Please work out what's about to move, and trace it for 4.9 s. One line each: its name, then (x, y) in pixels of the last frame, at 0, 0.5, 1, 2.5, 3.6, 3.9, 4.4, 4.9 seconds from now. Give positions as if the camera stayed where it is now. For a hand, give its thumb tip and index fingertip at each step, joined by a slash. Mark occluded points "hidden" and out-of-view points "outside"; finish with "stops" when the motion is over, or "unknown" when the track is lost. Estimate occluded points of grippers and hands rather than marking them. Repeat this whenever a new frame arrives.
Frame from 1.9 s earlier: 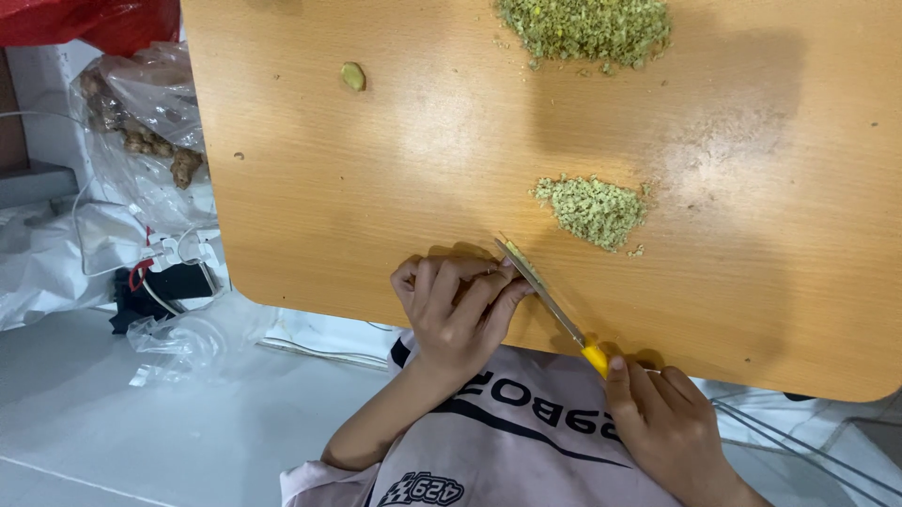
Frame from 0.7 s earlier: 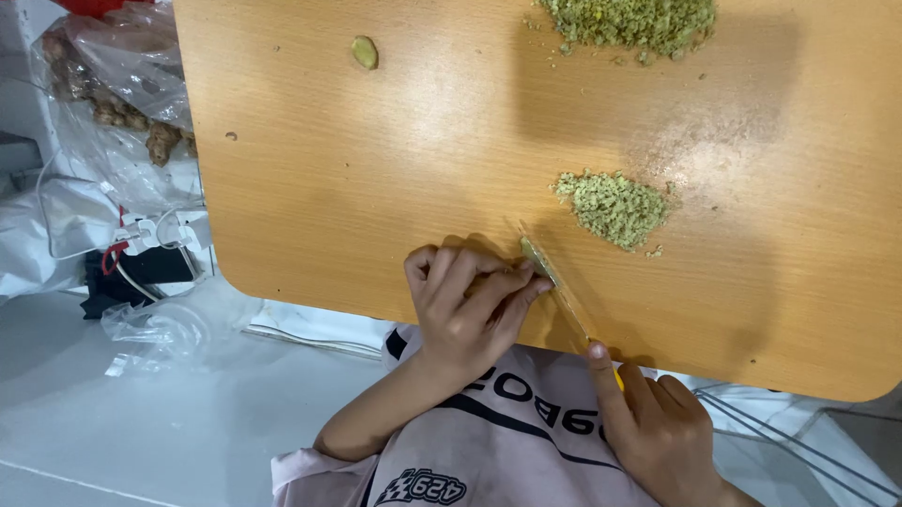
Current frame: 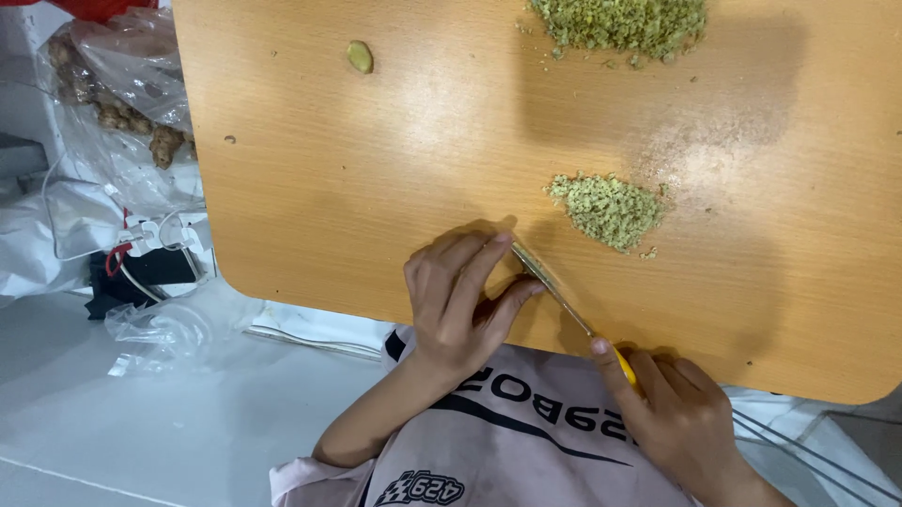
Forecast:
yellow-handled knife: (576, 318) (582, 317) (586, 318) (593, 315) (590, 293) (630, 324) (635, 328) (643, 346)
long ginger slice: (527, 263) (531, 267) (525, 274) (497, 292) (485, 310) (504, 325) (414, 259) (388, 264)
left hand: (543, 279)/(504, 235) (540, 276)/(512, 242) (542, 281)/(509, 242) (528, 281)/(492, 212) (526, 283)/(473, 197) (508, 283)/(513, 255) (423, 227)/(421, 201) (529, 281)/(540, 273)
right hand: (630, 373)/(600, 333) (636, 370)/(608, 329) (648, 374)/(612, 327) (650, 396)/(631, 350) (633, 373)/(633, 316) (668, 410)/(668, 360) (676, 407)/(670, 361) (700, 437)/(689, 383)

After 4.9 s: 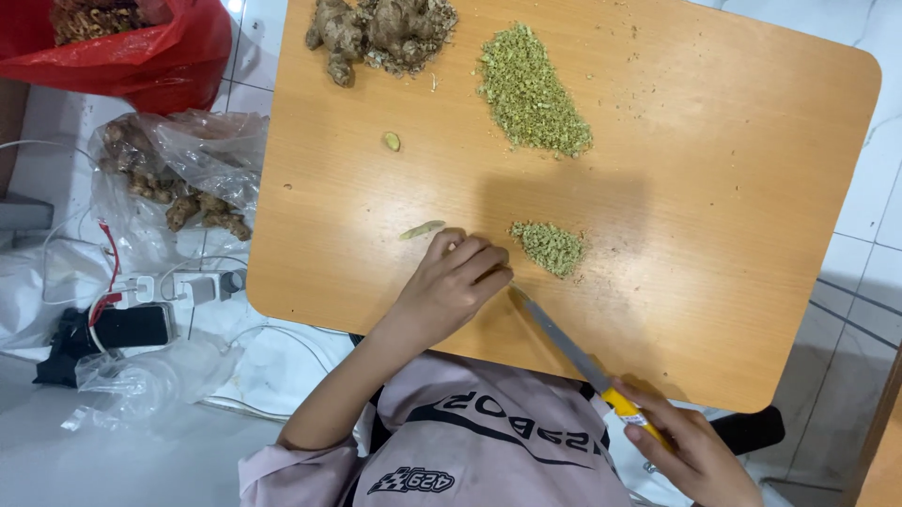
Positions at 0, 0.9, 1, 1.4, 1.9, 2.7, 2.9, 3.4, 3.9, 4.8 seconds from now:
yellow-handled knife: (582, 363) (541, 326) (541, 325) (540, 328) (537, 328) (538, 324) (539, 320) (538, 324) (557, 348) (546, 317)
left hand: (499, 280)/(507, 273) (497, 279)/(507, 270) (499, 274)/(506, 269) (500, 272)/(507, 268) (500, 272)/(508, 265) (496, 275)/(507, 261) (497, 287)/(508, 282) (517, 302)/(508, 298) (518, 303)/(503, 283) (519, 302)/(498, 262)
right hand: (632, 431)/(619, 391) (576, 384)/(568, 344) (576, 380)/(567, 341) (570, 385)/(567, 344) (568, 383)/(563, 342) (567, 379)/(558, 333) (561, 383)/(560, 335) (563, 381)/(559, 341) (588, 410)/(584, 367) (579, 381)/(575, 335)

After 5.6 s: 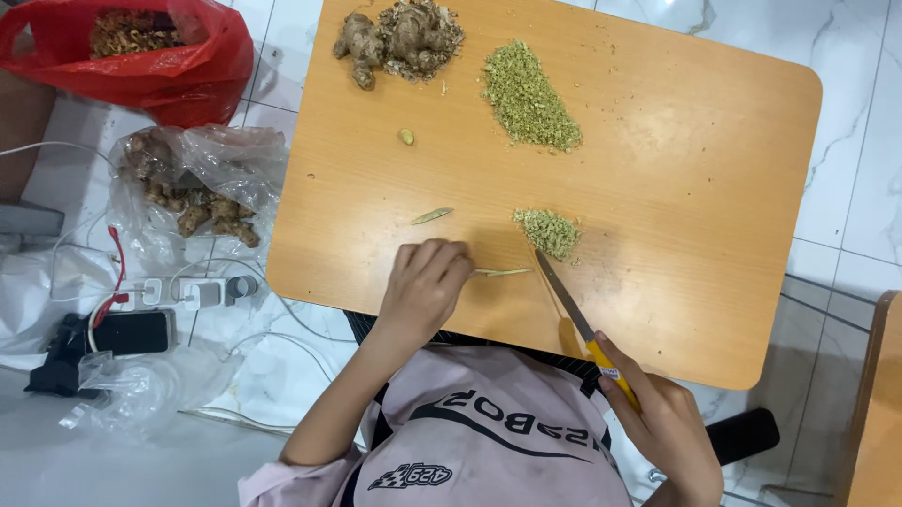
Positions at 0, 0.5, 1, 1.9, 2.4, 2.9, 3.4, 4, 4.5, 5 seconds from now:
yellow-handled knife: (579, 321) (537, 315) (561, 310) (553, 289) (550, 299) (537, 283) (549, 296) stops
thin ginger strip: (500, 272) (498, 272) (520, 270) (522, 266) (517, 265) (517, 263) (518, 267) hidden hidden hidden
left hand: (473, 272)/(470, 263) (483, 285)/(483, 276) (514, 287)/(518, 270) (509, 282)/(522, 262) (510, 278)/(518, 261) (508, 277)/(518, 258) (513, 272)/(513, 258) (510, 277)/(521, 249) stops
right hand: (605, 384)/(605, 337) (554, 371)/(563, 317) (586, 366)/(587, 323) (577, 344)/(576, 303) (576, 351)/(571, 312) (564, 329)/(560, 293) (573, 350)/(572, 310) (573, 348)/(569, 310) (575, 341)/(567, 307) (581, 341)/(575, 303)

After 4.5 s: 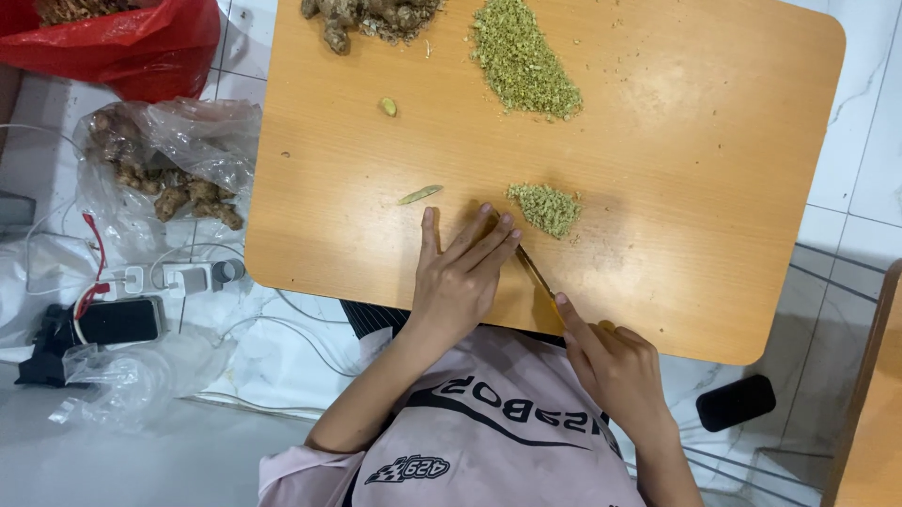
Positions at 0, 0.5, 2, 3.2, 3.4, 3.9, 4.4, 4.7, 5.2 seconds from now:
thin ginger strip: hidden hidden (508, 252) (503, 270) (505, 270) (504, 267) stops
left hand: (500, 263)/(513, 234) (499, 265)/(514, 235) (486, 255)/(499, 181) (499, 279)/(489, 193) (495, 283)/(509, 214) (499, 276)/(504, 232) stops

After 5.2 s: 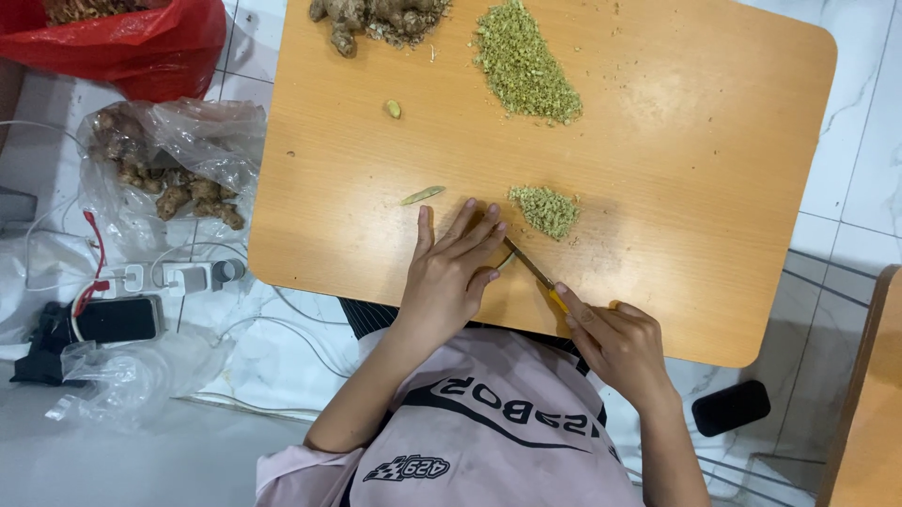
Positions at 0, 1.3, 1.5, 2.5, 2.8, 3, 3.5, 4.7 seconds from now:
yellow-handled knife: (540, 276) (546, 305) (550, 312) (538, 290) (535, 291) (534, 294) (520, 276) (534, 285)
thin ginger strip: (506, 261) (512, 277) (513, 277) (507, 266) (509, 267) hidden hidden hidden
left hand: (498, 272)/(507, 229) (504, 271)/(492, 191) (504, 270)/(491, 190) (501, 279)/(499, 275) (507, 271)/(507, 266) stops
right hand: (576, 315)/(560, 286) (577, 355)/(572, 320) (584, 363)/(577, 327) (565, 337)/(562, 304) (563, 338)/(560, 305) (563, 338)/(558, 304) (551, 321)/(544, 286) (559, 337)/(559, 300)

